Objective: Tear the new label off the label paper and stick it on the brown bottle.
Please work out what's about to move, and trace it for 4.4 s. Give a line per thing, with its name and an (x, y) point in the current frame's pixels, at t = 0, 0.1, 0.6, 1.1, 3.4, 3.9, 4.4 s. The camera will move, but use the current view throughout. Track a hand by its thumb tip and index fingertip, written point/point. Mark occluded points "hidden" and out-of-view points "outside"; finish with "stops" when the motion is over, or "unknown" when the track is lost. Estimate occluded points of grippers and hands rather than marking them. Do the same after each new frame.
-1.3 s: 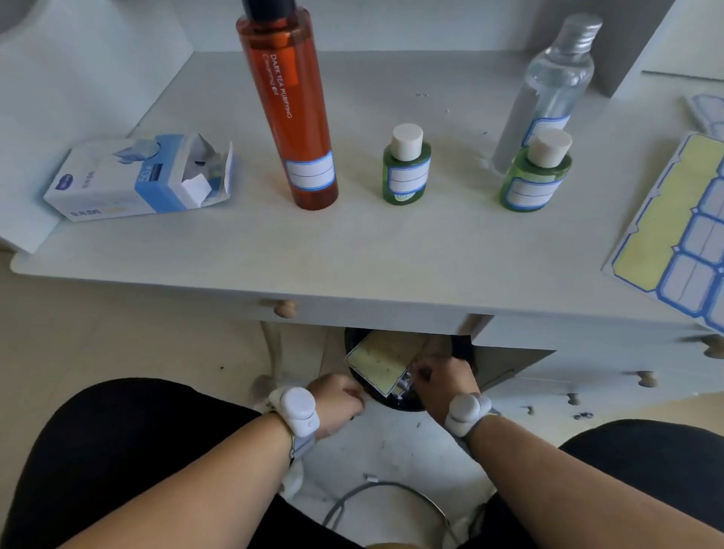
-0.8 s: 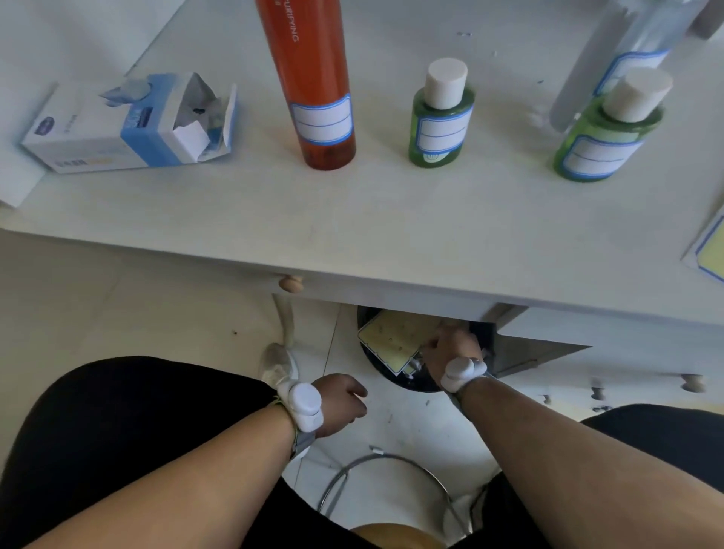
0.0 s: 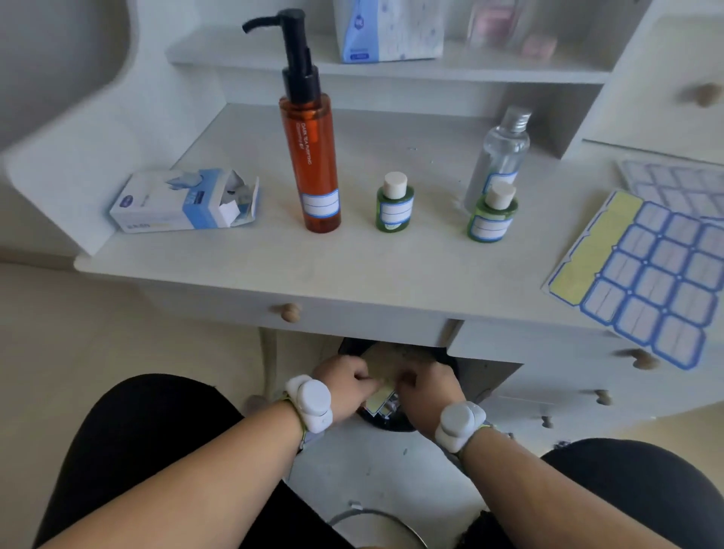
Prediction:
left hand: (380, 378)/(364, 392) (387, 368)/(367, 388) (370, 288)/(359, 298) (347, 197)/(316, 168) unknown
right hand: (410, 384)/(396, 388) (407, 384)/(389, 389) (424, 318)/(399, 326) (378, 204)/(396, 183) (359, 533)/(350, 503) (361, 521)/(356, 504) (321, 480)/(318, 486)

